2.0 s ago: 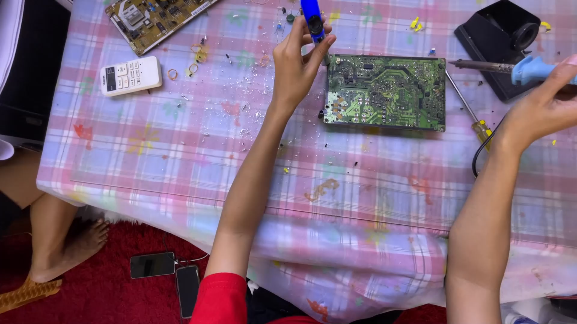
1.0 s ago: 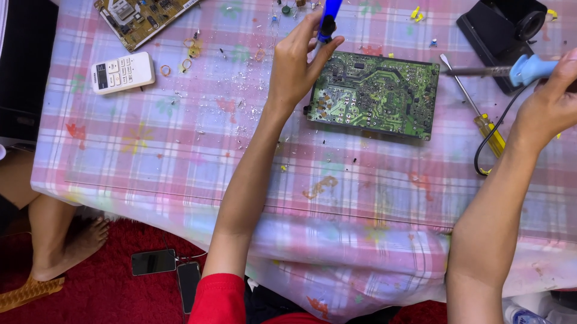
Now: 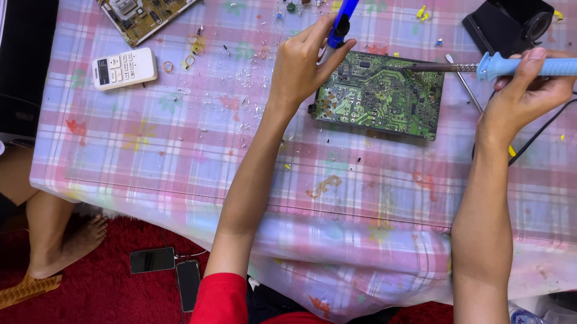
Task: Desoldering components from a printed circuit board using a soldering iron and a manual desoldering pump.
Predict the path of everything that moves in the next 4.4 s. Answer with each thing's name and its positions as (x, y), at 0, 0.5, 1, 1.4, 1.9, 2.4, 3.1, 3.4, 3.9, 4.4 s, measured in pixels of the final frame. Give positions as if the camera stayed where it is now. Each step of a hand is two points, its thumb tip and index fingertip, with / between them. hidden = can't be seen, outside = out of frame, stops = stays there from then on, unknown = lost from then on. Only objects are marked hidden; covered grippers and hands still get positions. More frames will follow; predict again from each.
blue and silver desoldering pump: (339, 29) (340, 29) (339, 29) (341, 29) (321, 15) (364, 44) (372, 52) stops
left hand: (353, 43)/(342, 20) (354, 44)/(343, 19) (353, 43)/(342, 20) (354, 43)/(343, 19) (339, 28)/(325, 4) (381, 61)/(375, 36) (384, 63)/(376, 44) (386, 65)/(379, 44) (388, 66)/(382, 41) (386, 63)/(379, 39)
right hand: (543, 51)/(530, 62) (546, 49)/(531, 64) (545, 46)/(532, 62) (538, 49)/(527, 58) (533, 50)/(523, 59) (526, 54)/(518, 60) (526, 54)/(517, 61) (525, 54)/(514, 62) (531, 55)/(522, 60) (532, 54)/(524, 60)

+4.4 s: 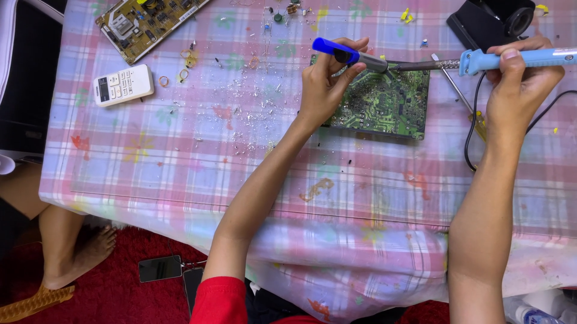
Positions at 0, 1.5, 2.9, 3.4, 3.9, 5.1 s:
blue and silver desoldering pump: (351, 57) (344, 54) (316, 66) (293, 46) (289, 42) (297, 42)
light blue soldering iron: (472, 63) (495, 59) (477, 58) (453, 26) hidden (434, 21)
left hand: (365, 67)/(357, 45) (360, 65)/(356, 44) (336, 68)/(329, 50) (313, 50)/(301, 35) (307, 52)/(291, 36) (307, 49)/(294, 33)
right hand: (509, 50)/(502, 56) (540, 45)/(532, 60) (518, 40)/(507, 50) outside unknown

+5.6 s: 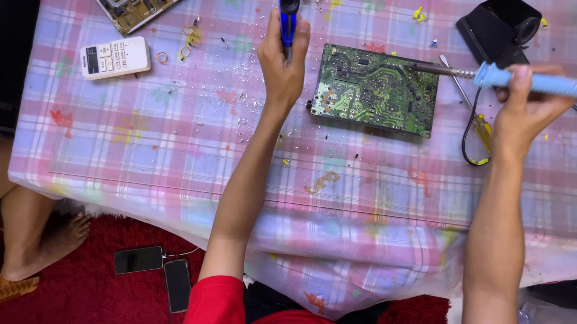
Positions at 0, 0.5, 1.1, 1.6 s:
light blue soldering iron: (488, 76) (481, 94) (487, 92) (486, 92)
left hand: (304, 26)/(302, 18) (279, 37)/(294, 56) (290, 33)/(297, 64) (293, 40)/(283, 42)
right hand: (523, 64)/(526, 75) (518, 91)/(509, 102) (528, 87)/(512, 96) (528, 87)/(511, 97)

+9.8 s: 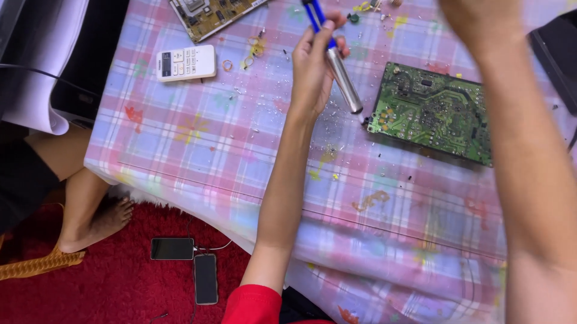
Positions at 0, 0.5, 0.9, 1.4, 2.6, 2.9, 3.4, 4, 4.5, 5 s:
blue and silver desoldering pump: (333, 52) (353, 59) (369, 70) (364, 68) (366, 70) (365, 71) (367, 71) (370, 75) (372, 79) (380, 81)
thin copper wire with coil: hidden (531, 177) (417, 152) (415, 166) (434, 123) (426, 126) (434, 129) (443, 131) (445, 138) (453, 139)
left hand: (331, 28)/(338, 18) (337, 34)/(346, 32) (356, 43)/(375, 43) (349, 42)/(371, 41) (350, 45)/(362, 44) (350, 45)/(358, 43) (353, 47)/(358, 49) (356, 50)/(362, 54) (361, 57)/(369, 58) (366, 56)/(371, 59)

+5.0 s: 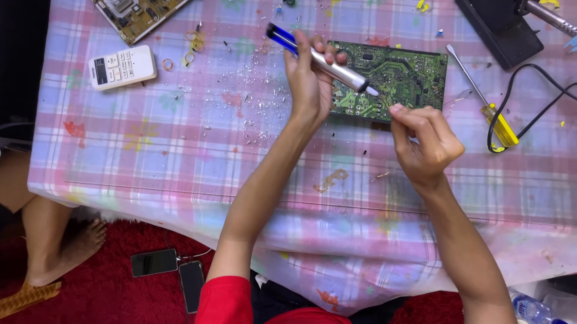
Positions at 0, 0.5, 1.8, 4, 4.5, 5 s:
blue and silver desoldering pump: (318, 59) (326, 64) (288, 47) (390, 98) (382, 83) (302, 33)
light blue soldering iron: (565, 26) (565, 26) (565, 26) (565, 26) (573, 35) outside
thin copper wire with coil: (389, 107) (385, 110) (439, 84) hidden hidden hidden
left hand: (298, 35)/(306, 38) (305, 37)/(313, 38) (269, 33)/(299, 51) (406, 106)/(397, 85) (398, 91)/(394, 68) (316, 26)/(292, 13)
right hand: (391, 105)/(394, 112) (390, 108)/(391, 115) (451, 85)/(446, 93) outside unknown

